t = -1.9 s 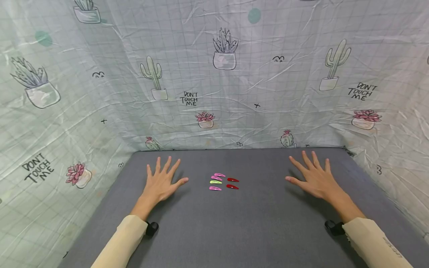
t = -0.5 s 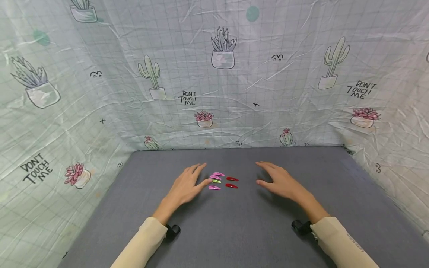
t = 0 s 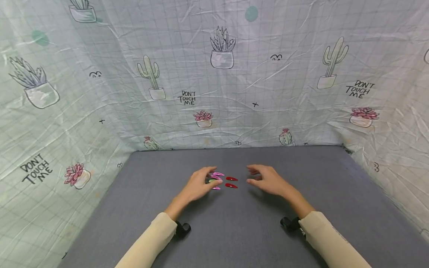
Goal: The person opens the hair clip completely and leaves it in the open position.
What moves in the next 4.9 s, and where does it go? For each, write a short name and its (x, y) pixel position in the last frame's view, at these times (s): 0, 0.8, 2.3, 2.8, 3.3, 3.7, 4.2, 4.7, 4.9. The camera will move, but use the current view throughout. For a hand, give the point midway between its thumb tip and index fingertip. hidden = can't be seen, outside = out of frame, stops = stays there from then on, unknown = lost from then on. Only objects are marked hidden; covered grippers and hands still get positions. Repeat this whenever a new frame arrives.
red snap hair clip: (231, 186) (231, 186) (232, 187) (232, 187) (234, 185) (236, 183) (239, 182) stops
left hand: (218, 175) (225, 183) (228, 186) (227, 188) (228, 185) (230, 182) (235, 183) stops
right hand: (246, 174) (237, 182) (235, 189) (236, 189) (238, 186) (240, 183) (243, 182) stops

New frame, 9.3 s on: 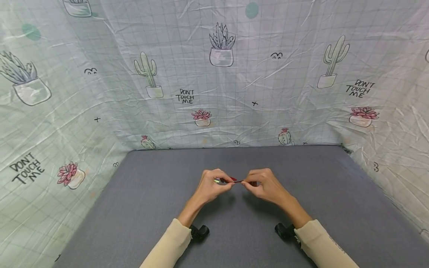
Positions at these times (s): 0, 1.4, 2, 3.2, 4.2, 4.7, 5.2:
red snap hair clip: (238, 182) (240, 182) (240, 181) (248, 174) (260, 172) stops
left hand: (233, 185) (233, 184) (232, 183) (243, 176) (254, 172) stops
right hand: (242, 187) (242, 187) (242, 186) (251, 177) (263, 173) stops

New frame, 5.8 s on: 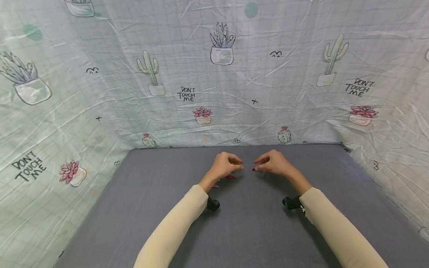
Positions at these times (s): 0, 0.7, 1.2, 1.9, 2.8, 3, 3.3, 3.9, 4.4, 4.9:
left hand: (242, 166) (226, 174) (226, 178) (227, 179) (233, 179) (234, 179) (234, 181) stops
right hand: (254, 166) (235, 175) (233, 178) (234, 179) (240, 179) (242, 179) (243, 181) (241, 183) stops

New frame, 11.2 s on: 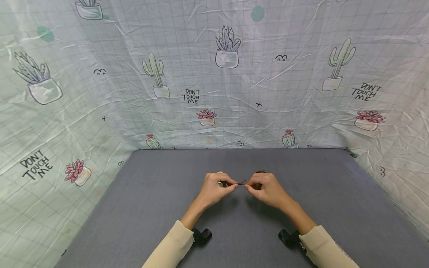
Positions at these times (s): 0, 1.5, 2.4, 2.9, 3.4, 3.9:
red snap hair clip: (241, 184) (241, 182) (242, 178) (251, 170) (263, 171) (263, 176)
left hand: (237, 186) (236, 185) (237, 181) (247, 172) (258, 171) (258, 177)
right hand: (246, 189) (245, 188) (246, 182) (257, 173) (268, 173) (269, 178)

